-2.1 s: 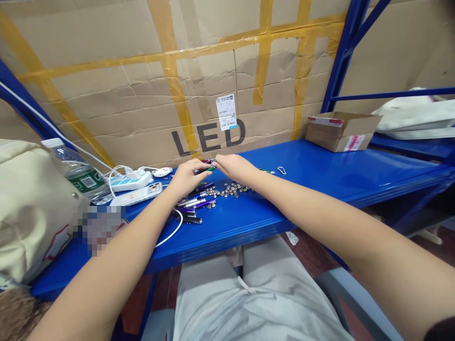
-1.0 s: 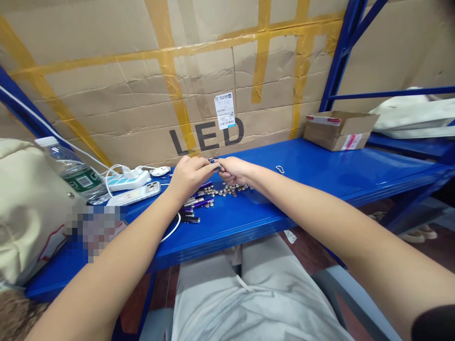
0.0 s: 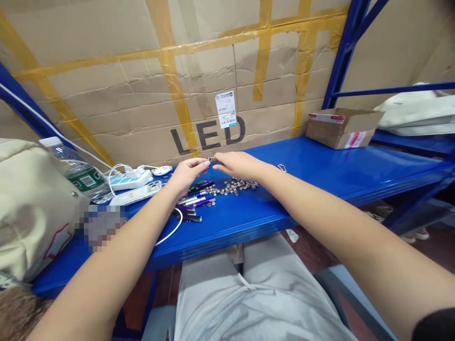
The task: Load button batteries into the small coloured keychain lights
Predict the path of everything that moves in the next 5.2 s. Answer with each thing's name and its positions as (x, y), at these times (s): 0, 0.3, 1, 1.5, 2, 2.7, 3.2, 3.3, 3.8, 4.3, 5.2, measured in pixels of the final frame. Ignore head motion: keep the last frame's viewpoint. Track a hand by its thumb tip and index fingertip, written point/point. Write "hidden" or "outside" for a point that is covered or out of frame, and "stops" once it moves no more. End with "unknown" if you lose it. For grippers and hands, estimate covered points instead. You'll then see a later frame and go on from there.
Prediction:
green keychain light: (205, 163) (207, 165) (201, 165) (204, 166) (200, 166) (204, 169) (201, 170) (202, 170) (204, 168) (207, 162) (211, 172)
right hand: (213, 165)/(217, 166) (214, 167)/(220, 171) (215, 163)/(219, 164) (213, 163)/(217, 170) (214, 163)/(215, 166) (214, 165)/(218, 174) (214, 168)/(217, 171) (213, 166)/(217, 173) (213, 161)/(218, 172) (215, 162)/(219, 167) (213, 180)/(208, 155)

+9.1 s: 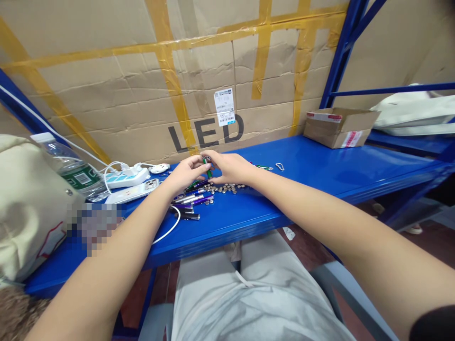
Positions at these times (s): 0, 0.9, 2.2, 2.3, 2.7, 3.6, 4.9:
green keychain light: (208, 170) (209, 170) (208, 167) (207, 167) (204, 165) (205, 162) (200, 157)
left hand: (213, 165)/(212, 163) (213, 166)/(211, 166) (207, 156)/(205, 158) (206, 154)/(204, 156) (203, 151)/(203, 152) (204, 148)/(206, 151) (195, 145)/(200, 147)
right hand: (212, 179)/(201, 155) (212, 179)/(204, 159) (211, 178)/(202, 148) (211, 177)/(206, 153) (207, 174)/(207, 163) (207, 171)/(211, 163) (202, 168)/(210, 177)

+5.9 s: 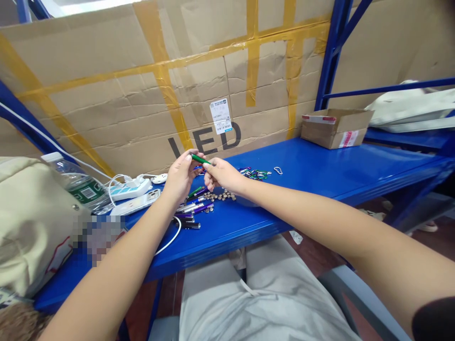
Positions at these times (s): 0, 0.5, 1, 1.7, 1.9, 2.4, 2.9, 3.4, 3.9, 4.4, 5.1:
green keychain light: (200, 159) (198, 157) (204, 161) (207, 166) (208, 166) (204, 165) (199, 162) (201, 163) (207, 168) stops
left hand: (193, 155)/(197, 152) (192, 153)/(195, 151) (195, 156)/(199, 154) (201, 159)/(207, 157) (201, 159)/(208, 156) (198, 157)/(203, 156) (193, 155)/(197, 156) (196, 162)/(198, 157) (196, 162)/(196, 157) (197, 162)/(199, 162) (198, 165)/(198, 164)
right hand: (203, 164)/(206, 170) (204, 160)/(209, 166) (209, 153)/(211, 169) (207, 160)/(219, 175) (207, 160)/(218, 175) (208, 158)/(211, 176) (205, 167)/(209, 170) (209, 164)/(213, 166) (210, 171)/(214, 172) (213, 173)/(216, 172) (214, 170)/(217, 170)

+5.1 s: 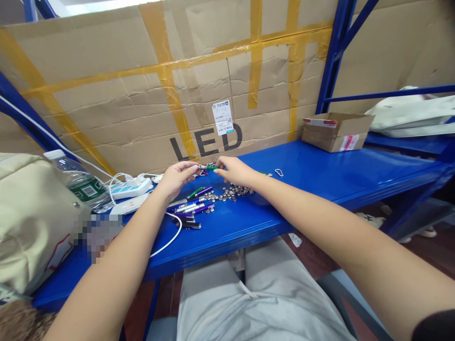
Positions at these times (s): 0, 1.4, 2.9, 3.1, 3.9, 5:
green keychain light: (210, 168) (207, 174) (217, 171) (219, 176) (218, 182) hidden
left hand: (199, 166)/(199, 164) (203, 175)/(201, 172) (213, 179)/(210, 173) (218, 187)/(217, 176) (221, 194)/(225, 177) (218, 177)/(222, 173)
right hand: (215, 170)/(218, 171) (215, 173)/(219, 177) (219, 156)/(229, 173) (216, 158)/(228, 175) (212, 163)/(220, 179) (211, 159)/(219, 179)

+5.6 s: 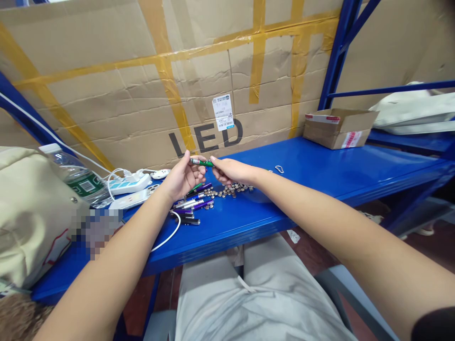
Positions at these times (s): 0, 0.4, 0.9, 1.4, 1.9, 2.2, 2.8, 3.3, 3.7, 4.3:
green keychain light: (204, 163) (205, 168) (206, 173) (204, 173) (206, 172) (205, 171) (207, 169) (202, 165) (193, 164) (198, 168)
left hand: (190, 146)/(205, 161) (193, 148)/(206, 163) (196, 153)/(208, 169) (198, 156)/(210, 171) (198, 158)/(207, 169) (201, 159)/(199, 167) (200, 160)/(198, 170) (208, 168)/(209, 166) (201, 162)/(200, 165) (207, 168)/(204, 176)
right hand: (209, 156)/(217, 176) (206, 162)/(214, 178) (206, 171)/(215, 179) (208, 176)/(213, 181) (209, 175)/(216, 180) (209, 173)/(215, 179) (211, 171)/(218, 176) (210, 170)/(212, 171) (229, 176)/(233, 175) (236, 181)/(239, 180)

